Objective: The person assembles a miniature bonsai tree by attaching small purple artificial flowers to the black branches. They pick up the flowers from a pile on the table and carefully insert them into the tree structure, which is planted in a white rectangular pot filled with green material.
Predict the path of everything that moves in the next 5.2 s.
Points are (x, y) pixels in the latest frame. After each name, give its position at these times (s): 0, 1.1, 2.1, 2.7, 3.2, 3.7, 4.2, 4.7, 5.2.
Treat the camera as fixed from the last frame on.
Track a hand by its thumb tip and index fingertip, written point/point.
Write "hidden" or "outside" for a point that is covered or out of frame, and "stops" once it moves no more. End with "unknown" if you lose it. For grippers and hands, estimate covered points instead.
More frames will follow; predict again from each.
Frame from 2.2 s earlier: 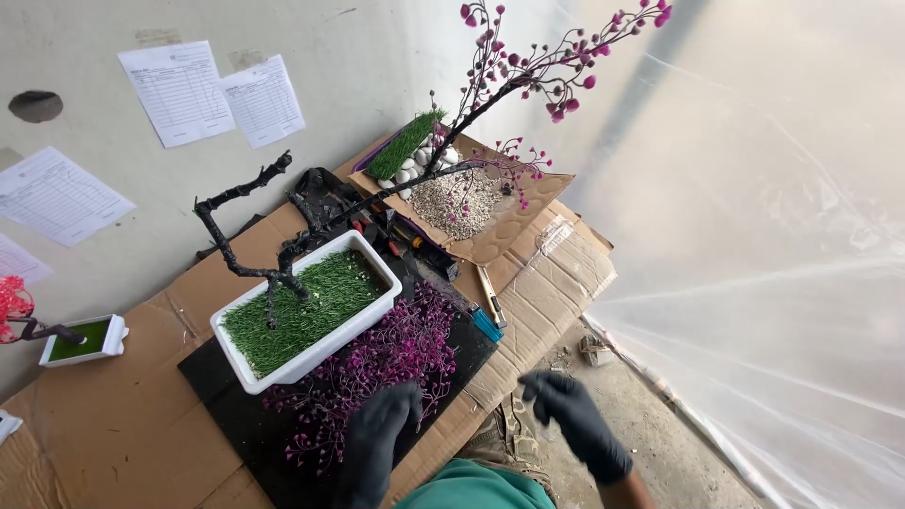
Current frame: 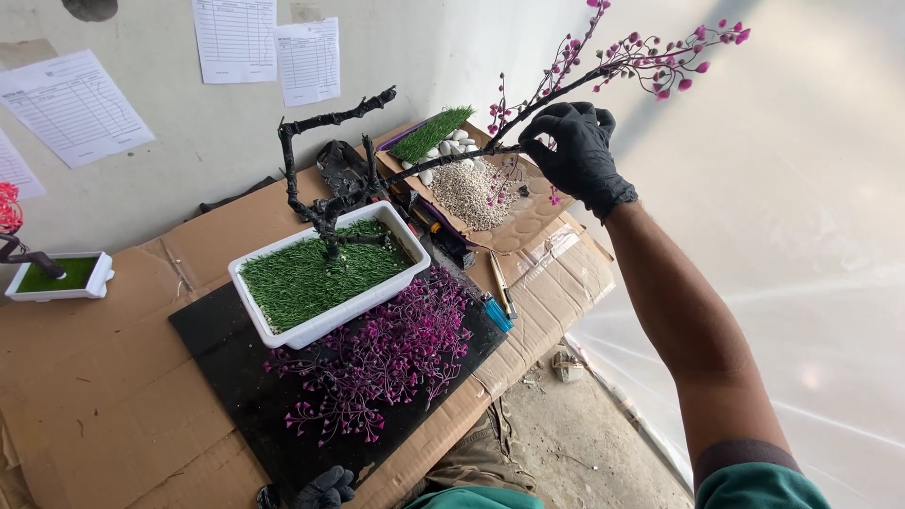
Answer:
purple artificial flower sprig: hidden hidden hidden hidden hidden (333, 407) (333, 407) (339, 383) (342, 388)
left hand: (338, 468)/(343, 469) (344, 491)/(340, 473) (373, 461)/(380, 443) (260, 505)/(224, 490) (262, 481)/(263, 487) (306, 446)/(293, 422) (314, 422)/(309, 421) (388, 401)/(368, 390) (397, 378)/(390, 378)
right hand: (523, 146)/(523, 142) (535, 145)/(530, 128) (461, 427)/(451, 428) (450, 427)/(442, 430) (451, 417)/(445, 415) (402, 437)/(395, 424) (375, 415)/(374, 409) (388, 390)/(392, 385) (423, 360)/(426, 352)

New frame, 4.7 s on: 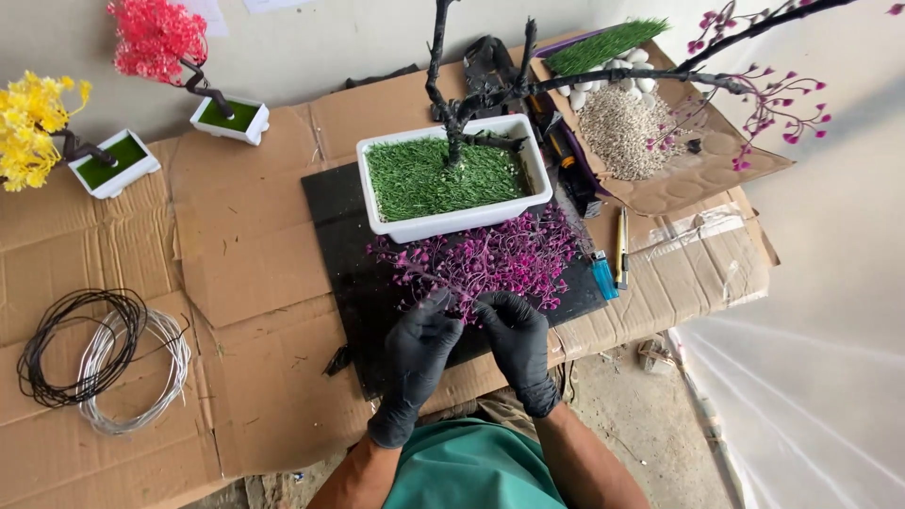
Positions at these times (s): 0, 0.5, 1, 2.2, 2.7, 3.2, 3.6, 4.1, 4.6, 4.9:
purple artificial flower sprig: hidden hidden hidden (542, 278) (547, 281) (584, 275) (604, 267) (617, 280) (553, 303) (540, 294)
purple artificial flower sprig: (428, 280) (430, 285) (398, 301) (403, 275) (418, 277) (423, 271) (427, 279) (420, 296) stops
left hand: (467, 313)/(452, 296) (483, 295)/(476, 292) (454, 294)/(457, 280) (434, 286)/(440, 275) (409, 302)/(403, 292) (417, 302)/(415, 291) (417, 306)/(418, 294) (406, 302)/(365, 256) (517, 341)/(522, 320) (528, 335)/(532, 326)
right hand: (470, 304)/(475, 301) (515, 288)/(520, 281) (541, 275)/(539, 283) (544, 294)/(549, 289) (542, 305)/(547, 304) (581, 312)/(589, 310) (595, 319)/(593, 307) (603, 325)/(599, 313) (545, 342)/(552, 341) (524, 348)/(532, 341)

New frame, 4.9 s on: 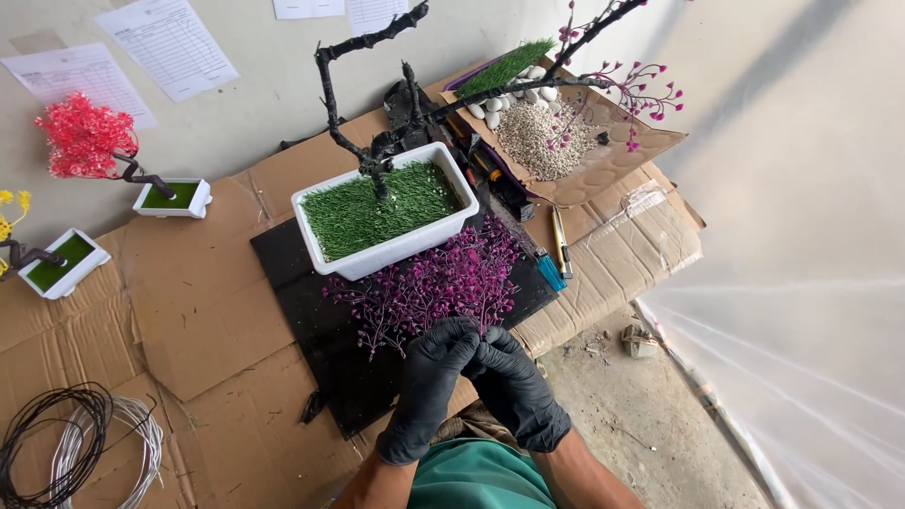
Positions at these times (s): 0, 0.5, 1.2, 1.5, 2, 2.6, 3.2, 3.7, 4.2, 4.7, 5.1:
purple artificial flower sprig: (481, 297) (423, 270) (424, 299) (425, 301) (431, 288) (438, 267) (482, 269) (548, 266) (581, 209) (674, 51) (639, 33)
left hand: (476, 337)/(480, 328) (437, 319)/(437, 310) (422, 325)/(422, 315) (421, 324)/(421, 315) (415, 317)/(420, 312) (414, 320)/(421, 312) (449, 326)/(452, 318) (492, 314)/(501, 306) (528, 257)/(534, 246) (553, 118)/(549, 105) (561, 86)/(556, 91)
right hand: (478, 351)/(483, 343) (465, 331)/(463, 311) (443, 301)/(444, 304) (444, 296)/(447, 308) (423, 313)/(428, 314) (423, 311)/(424, 315) (459, 313)/(454, 309) (506, 303)/(503, 303) (538, 239)/(539, 256) (598, 81)/(598, 85) (581, 68)/(578, 72)

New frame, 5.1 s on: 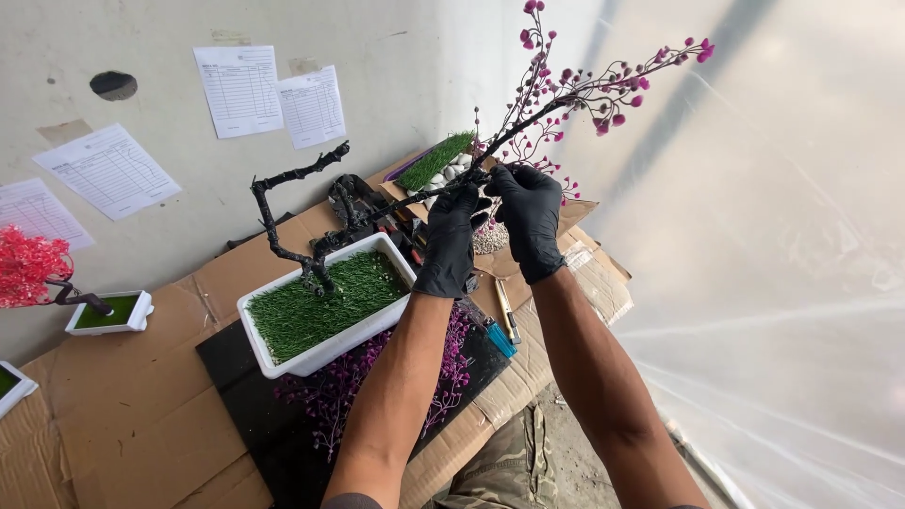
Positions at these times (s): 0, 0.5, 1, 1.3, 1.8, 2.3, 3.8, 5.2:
purple artificial flower sprig: (533, 140) (528, 142) (525, 143) (526, 145) (526, 144) (526, 145) (522, 146) (509, 140)

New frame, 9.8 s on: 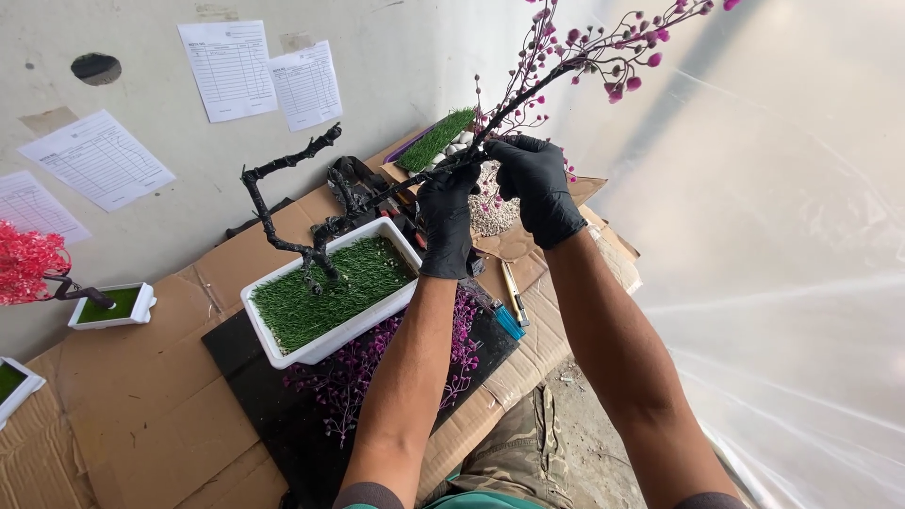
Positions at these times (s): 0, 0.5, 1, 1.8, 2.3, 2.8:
right hand: (484, 146)/(488, 147) (481, 147)/(482, 152) (479, 146)/(479, 154) (513, 153)/(521, 143) (527, 132)/(513, 107) (558, 143)/(547, 110)

